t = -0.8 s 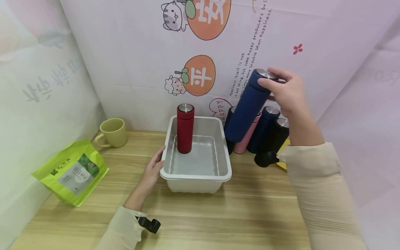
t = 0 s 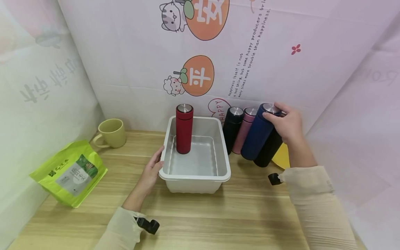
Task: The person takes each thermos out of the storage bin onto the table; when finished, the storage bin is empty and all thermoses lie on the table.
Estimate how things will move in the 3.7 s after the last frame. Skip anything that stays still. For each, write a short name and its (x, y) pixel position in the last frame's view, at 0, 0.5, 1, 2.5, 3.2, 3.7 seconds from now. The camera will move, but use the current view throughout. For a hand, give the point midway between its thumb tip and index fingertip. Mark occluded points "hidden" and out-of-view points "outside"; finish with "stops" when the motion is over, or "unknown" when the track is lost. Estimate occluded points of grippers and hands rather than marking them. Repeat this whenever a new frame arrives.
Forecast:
dark blue thermos: (259, 133) (253, 141) (252, 144) (257, 137) stops
right hand: (273, 107) (266, 118) (266, 122) (217, 94) (188, 107) (187, 109)

